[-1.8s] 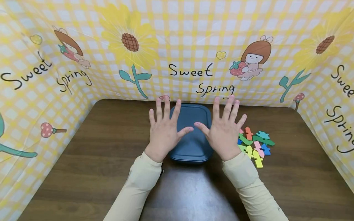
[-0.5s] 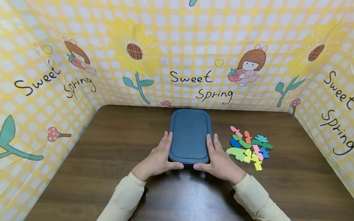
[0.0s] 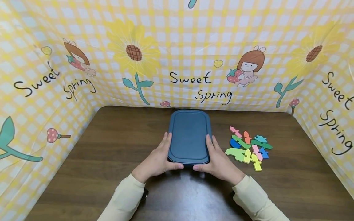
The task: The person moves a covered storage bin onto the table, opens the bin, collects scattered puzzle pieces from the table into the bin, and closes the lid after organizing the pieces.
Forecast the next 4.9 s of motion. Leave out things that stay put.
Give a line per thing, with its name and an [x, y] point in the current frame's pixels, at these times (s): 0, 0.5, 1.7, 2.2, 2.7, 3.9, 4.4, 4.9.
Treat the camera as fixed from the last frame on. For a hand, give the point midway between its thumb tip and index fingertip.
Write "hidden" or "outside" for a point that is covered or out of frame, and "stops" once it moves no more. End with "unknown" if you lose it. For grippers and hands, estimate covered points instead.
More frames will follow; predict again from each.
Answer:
dark blue bin lid: [189, 136] [189, 135] [190, 133] [184, 131] [174, 130] [142, 134] [131, 139] [133, 142]
left hand: [171, 147] [171, 147] [171, 145] [166, 144] [155, 145] [120, 149] [109, 152] [111, 153]

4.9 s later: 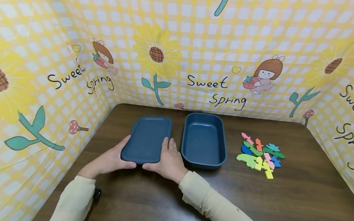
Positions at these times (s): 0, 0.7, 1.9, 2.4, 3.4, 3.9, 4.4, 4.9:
left hand: [127, 148] [132, 149] [169, 140] [184, 145] [189, 144] unknown
right hand: [150, 149] [149, 150] [172, 146] [226, 132] [274, 142] [270, 143] [270, 144] [267, 142]

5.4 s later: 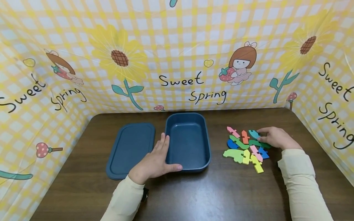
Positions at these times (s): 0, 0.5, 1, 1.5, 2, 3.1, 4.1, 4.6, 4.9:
teal puzzle piece: [254, 134] [254, 134] [253, 130] [250, 124] [247, 123] [225, 124] [204, 123] [194, 117] [186, 114]
right hand: [251, 134] [250, 136] [248, 131] [245, 125] [242, 124] [222, 126] [201, 125] [192, 119] [185, 116]

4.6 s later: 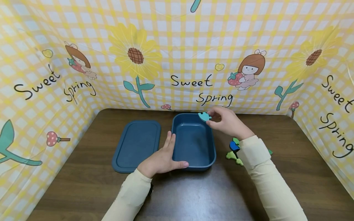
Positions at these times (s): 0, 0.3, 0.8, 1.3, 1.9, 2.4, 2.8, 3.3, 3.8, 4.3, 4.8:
teal puzzle piece: [204, 117] [197, 113] [185, 111] [180, 112] [183, 120] [183, 123] [188, 128] stops
right hand: [200, 119] [193, 116] [181, 113] [176, 114] [179, 120] [180, 122] [181, 120] [184, 108] [201, 103] [226, 113] [234, 130]

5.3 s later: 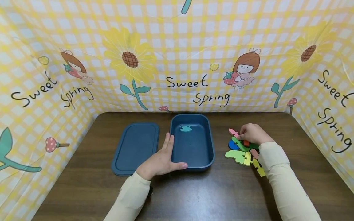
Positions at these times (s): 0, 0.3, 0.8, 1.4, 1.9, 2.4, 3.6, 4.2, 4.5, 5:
pink pointed puzzle piece: [235, 133] [235, 132] [235, 131] [234, 130] [230, 124] [220, 119] [199, 120] [198, 121] stops
right hand: [232, 137] [232, 135] [234, 136] [233, 130] [229, 124] [221, 119] [199, 120] [197, 121] stops

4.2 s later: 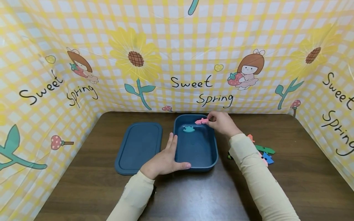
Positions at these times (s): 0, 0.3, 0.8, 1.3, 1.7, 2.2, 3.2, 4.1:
pink pointed puzzle piece: [202, 122] [202, 122] [201, 124] [201, 125] [200, 131] stops
right hand: [201, 121] [200, 123] [200, 123] [199, 124] [205, 119] [231, 122] [262, 148] [263, 149]

